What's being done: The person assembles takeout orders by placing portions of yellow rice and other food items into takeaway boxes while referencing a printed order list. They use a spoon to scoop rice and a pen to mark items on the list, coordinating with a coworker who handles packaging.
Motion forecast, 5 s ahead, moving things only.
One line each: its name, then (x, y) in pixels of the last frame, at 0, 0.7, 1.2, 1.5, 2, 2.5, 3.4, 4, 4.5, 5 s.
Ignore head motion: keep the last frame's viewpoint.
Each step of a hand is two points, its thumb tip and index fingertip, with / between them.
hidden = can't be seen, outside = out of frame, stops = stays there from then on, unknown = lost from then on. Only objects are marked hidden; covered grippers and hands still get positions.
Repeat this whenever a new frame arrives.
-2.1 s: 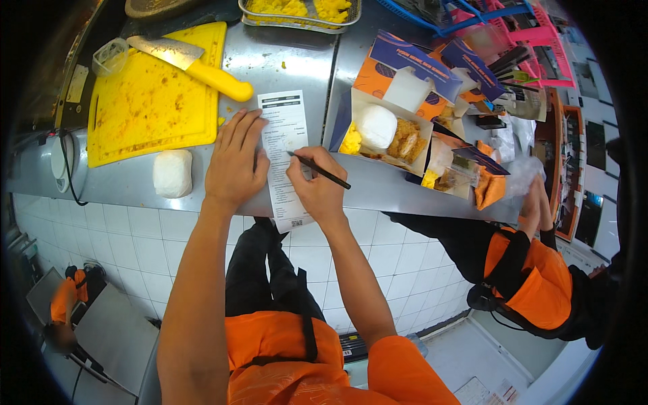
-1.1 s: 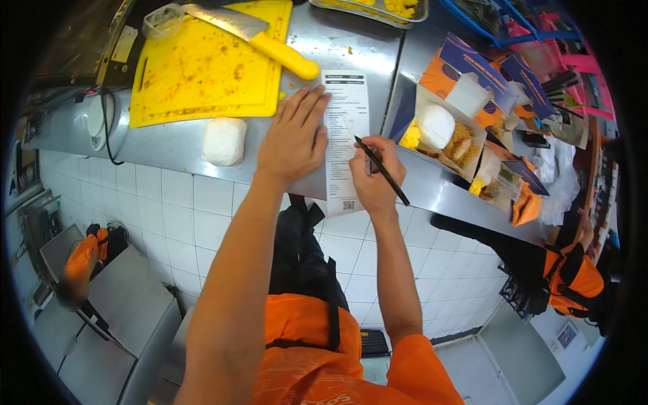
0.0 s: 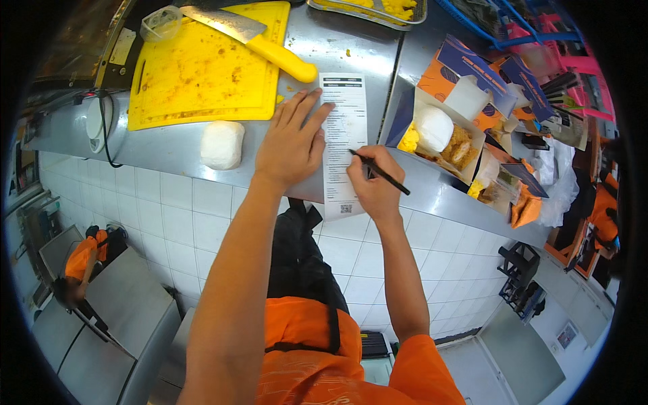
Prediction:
black pen: (380, 172) (365, 181) (362, 177) (372, 170) (375, 179) (377, 178) (365, 177) (377, 185) (361, 186) (357, 214)
right hand: (355, 160)/(362, 156) (342, 168)/(347, 161) (339, 165)/(343, 160) (345, 159)/(350, 154) (347, 165)/(352, 161) (350, 161)/(353, 155) (344, 163)/(350, 158) (355, 170)/(360, 168) (340, 174)/(343, 168) (346, 188)/(348, 180)

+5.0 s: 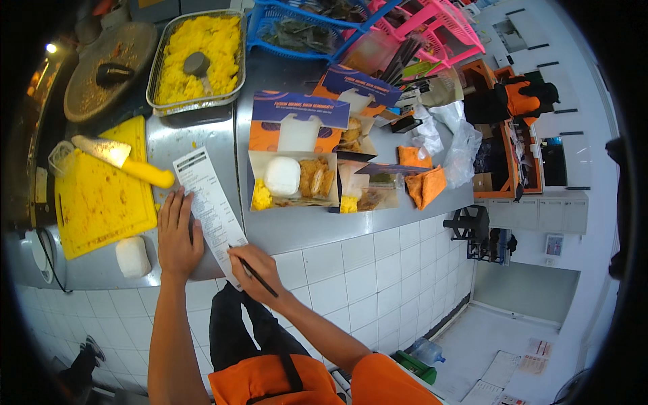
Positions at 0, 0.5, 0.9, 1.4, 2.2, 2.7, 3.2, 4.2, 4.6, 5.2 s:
black pen: (255, 273) (276, 277) (246, 255) (200, 142) (209, 133) stops
printed order receipt with QR code: (213, 211) (213, 211) (213, 211) (213, 211) (213, 211) (211, 225) (211, 215) (204, 216) (204, 216) (203, 239)
curled white receipt strip: hidden hidden hidden hidden (243, 294) (224, 286) (232, 282) (100, 139) stops
left hand: (192, 224)/(189, 196) (196, 220)/(194, 195) (198, 219)/(196, 194) (204, 222)/(200, 197) (213, 224)/(211, 199) (227, 264)/(217, 207) (227, 263)/(216, 203) (118, 225)/(137, 238) (145, 303)/(137, 281) (194, 213)/(200, 205)
right hand: (235, 258)/(232, 251) (260, 259)/(258, 250) (234, 239)/(230, 222) (211, 156)/(218, 129) (252, 285)/(250, 282) (230, 287)/(224, 283) (240, 286)/(242, 282) (161, 252)/(153, 257) (83, 198)/(97, 158) (206, 231)/(214, 197)

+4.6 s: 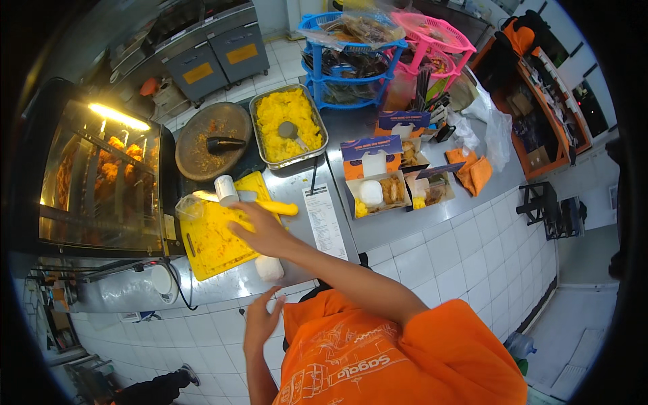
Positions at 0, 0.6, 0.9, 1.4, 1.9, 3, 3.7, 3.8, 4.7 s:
printed order receipt with QR code: (325, 224) (324, 243) (377, 237) (474, 155) (472, 149) stops
purple and orange takeaway box: (430, 187) (430, 187) (430, 187) (430, 187) (431, 186) (439, 171) (438, 193) (436, 193) (443, 191)
left hand: (280, 295)/(271, 283) (313, 230)/(314, 225) (349, 211)/(347, 204) (323, 186)/(328, 198) (418, 186)/(400, 170) (413, 178)/(405, 150) (404, 201)/(421, 189) (406, 204)/(423, 192) (413, 202)/(425, 184)
right hand: (236, 224)/(239, 200) (323, 240)/(325, 217) (380, 247)/(375, 228) (479, 146)/(481, 140) (438, 175)/(448, 153) (448, 175)/(461, 160) (456, 208)/(452, 189) (453, 211)/(452, 192) (475, 186)/(455, 185)

